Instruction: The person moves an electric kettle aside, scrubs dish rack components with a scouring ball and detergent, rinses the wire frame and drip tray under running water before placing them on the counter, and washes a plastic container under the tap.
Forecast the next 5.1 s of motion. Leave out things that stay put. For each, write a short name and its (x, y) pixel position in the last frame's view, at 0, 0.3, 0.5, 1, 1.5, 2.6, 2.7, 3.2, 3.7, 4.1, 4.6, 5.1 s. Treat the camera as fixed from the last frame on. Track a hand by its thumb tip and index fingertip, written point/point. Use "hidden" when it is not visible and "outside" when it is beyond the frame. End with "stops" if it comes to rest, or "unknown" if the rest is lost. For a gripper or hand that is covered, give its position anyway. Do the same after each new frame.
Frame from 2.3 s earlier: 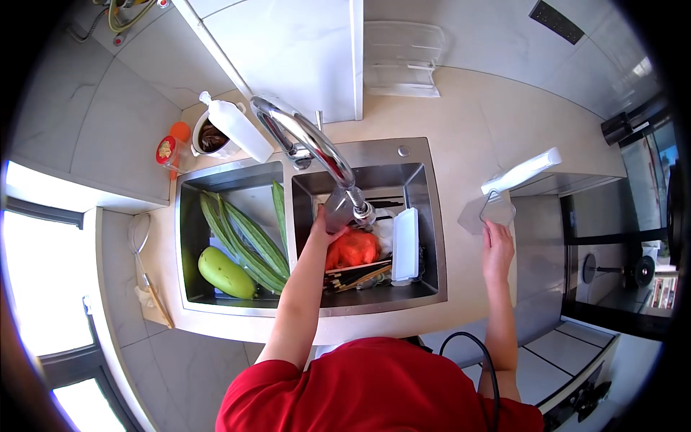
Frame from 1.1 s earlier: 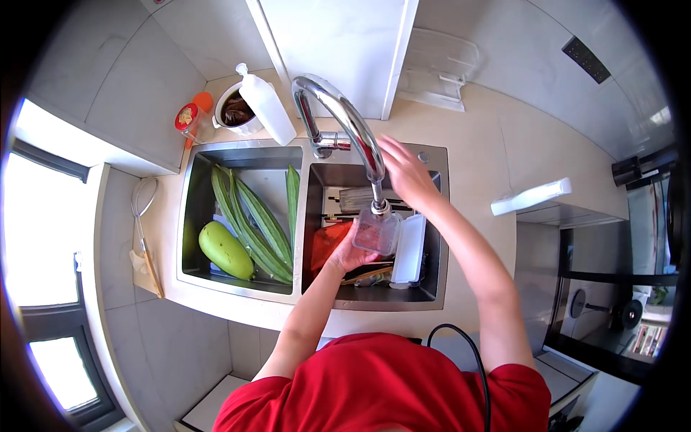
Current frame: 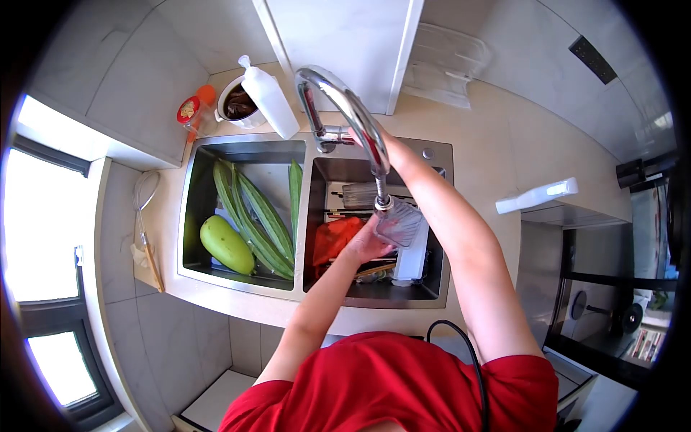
clear ribbed plastic container: (398, 222) (367, 232) (362, 232) (351, 232) (360, 242) (368, 239) (365, 237) (363, 233) (349, 245) stops
steel scouring ball: hidden hidden hidden hidden (391, 255) (355, 234) (353, 230) (352, 219) (332, 230) (333, 226) (326, 228) (325, 233)
white plastic box: (411, 255) (411, 255) (414, 249) (389, 242) stops
left hand: (378, 210)/(398, 222) (344, 215)/(355, 226) (340, 217)/(345, 226) (325, 219)/(346, 230) (338, 218)/(364, 228) (349, 212)/(357, 223) (348, 210)/(356, 218) (344, 227)/(351, 224) (336, 236)/(344, 227) (332, 235)/(341, 216) (325, 234)/(337, 221) (327, 235)/(342, 223)
right hand: (346, 127)/(348, 121) (423, 222)/(421, 213) (421, 252)/(428, 240) (416, 256)/(418, 243) (390, 265)/(407, 248) (355, 251)/(353, 225) (355, 243)/(351, 223) (361, 229)/(357, 216) (347, 249)/(343, 230) (343, 261)/(341, 234) (341, 259)/(336, 235) (347, 247)/(336, 226)

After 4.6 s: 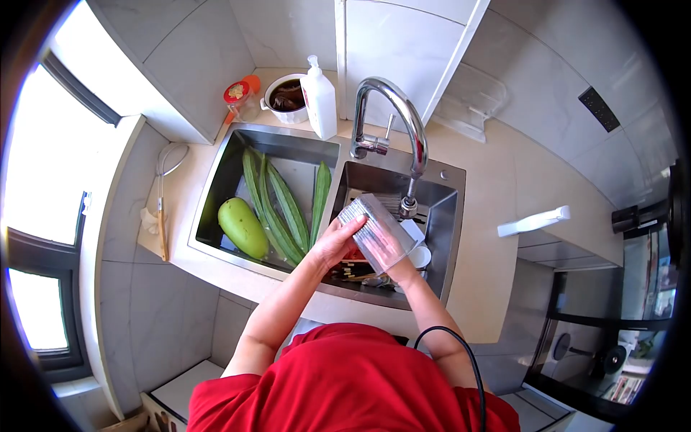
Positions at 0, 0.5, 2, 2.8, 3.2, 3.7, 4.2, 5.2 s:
steel scouring ball: (358, 216) (364, 215) (364, 216) (364, 208) (368, 218) (372, 219) (374, 225) (367, 211)
left hand: (362, 217)/(369, 211) (365, 217)/(374, 213) (357, 214)/(368, 208) (358, 208)/(367, 196) (351, 208)/(359, 199) (371, 218)/(375, 195) (364, 216)/(376, 194) (358, 206)/(370, 205)
right hand: (367, 245)/(365, 225) (382, 229)/(374, 211) (362, 238)/(363, 217) (380, 226)/(371, 209) (372, 230)/(368, 210) (374, 234)/(373, 213) (372, 236)/(371, 212) (382, 223)/(376, 204)

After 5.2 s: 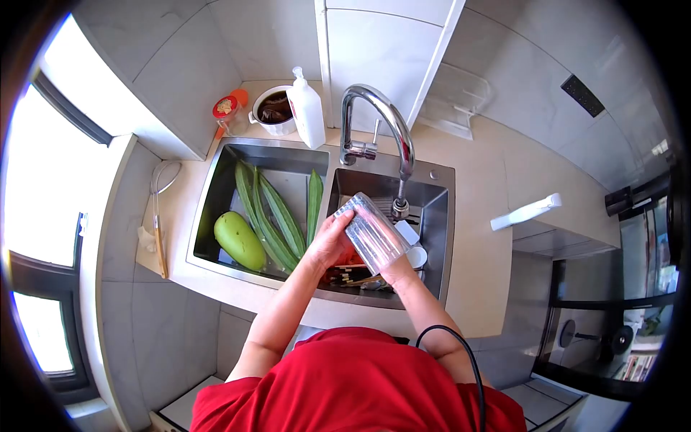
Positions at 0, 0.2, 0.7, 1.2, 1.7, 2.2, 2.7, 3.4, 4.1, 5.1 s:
clear ribbed plastic container: (374, 232) (370, 232) (334, 225) (341, 218) (362, 225) (360, 234) (366, 232) (371, 240) (379, 247) (385, 245)
steel scouring ball: (360, 215) (358, 221) (376, 240) (408, 249) (364, 227) (349, 224) (357, 222) (360, 229) (366, 237) (376, 230)
left hand: (350, 211)/(362, 209) (353, 213)/(359, 213) (311, 200)/(331, 207) (319, 198)/(349, 207) (336, 209)/(359, 214) (339, 213)/(347, 218) (349, 209)/(353, 215) (348, 216)/(361, 206) (361, 219)/(372, 223) (359, 225)/(384, 224)
right hand: (375, 225)/(367, 207) (358, 239)/(351, 223) (389, 252)/(374, 239) (417, 261)/(408, 248) (371, 239)/(358, 226) (347, 236)/(343, 219) (353, 235)/(348, 219) (356, 237)/(358, 218) (363, 246)/(363, 226) (370, 253)/(368, 230)

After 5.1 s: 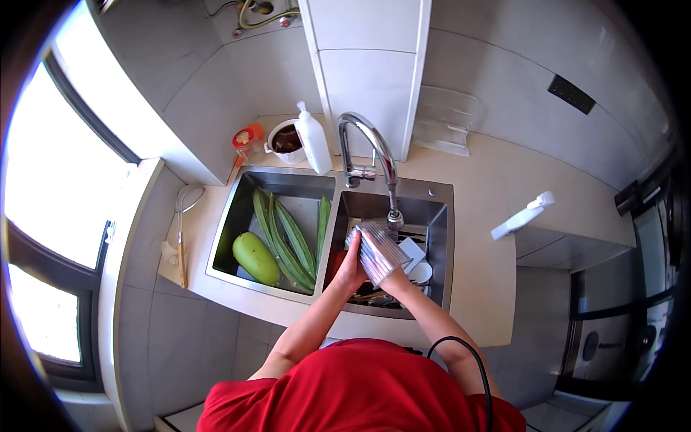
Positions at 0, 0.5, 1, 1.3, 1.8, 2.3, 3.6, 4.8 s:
clear ribbed plastic container: (380, 252) (382, 243) (386, 239) (383, 235) (371, 231) (371, 225) (338, 203) (364, 225)
steel scouring ball: (370, 238) (373, 230) (376, 229) (379, 227) (367, 223) (364, 214) (382, 263) hidden
left hand: (354, 233)/(379, 234) (369, 223)/(381, 236) (371, 228)/(384, 227) (374, 233)/(384, 235) (365, 227)/(371, 228) (361, 223)/(369, 224) (316, 186)/(345, 191) (350, 214)/(368, 209)
right hand: (366, 258)/(363, 237) (366, 237)/(367, 225) (372, 244)/(368, 232) (373, 245)/(371, 235) (363, 241)/(367, 226) (360, 236)/(355, 218) (383, 273)/(375, 259) (410, 224)/(398, 205)

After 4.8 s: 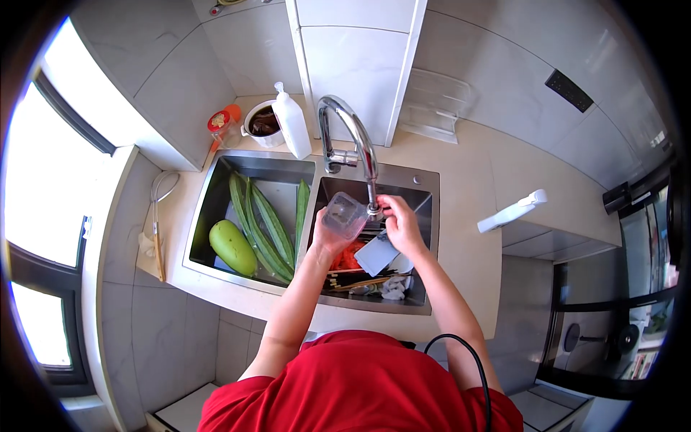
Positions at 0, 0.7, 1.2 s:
clear ribbed plastic container: (344, 216) (338, 245) (341, 246)
chrome gooseneck faucet spout: (354, 124) (330, 134) (330, 134)
left hand: (329, 204)/(349, 200) (330, 233)/(342, 228) (330, 236)/(343, 231)
right hand: (393, 217)/(381, 197) (350, 160)/(340, 151) (356, 160)/(349, 149)

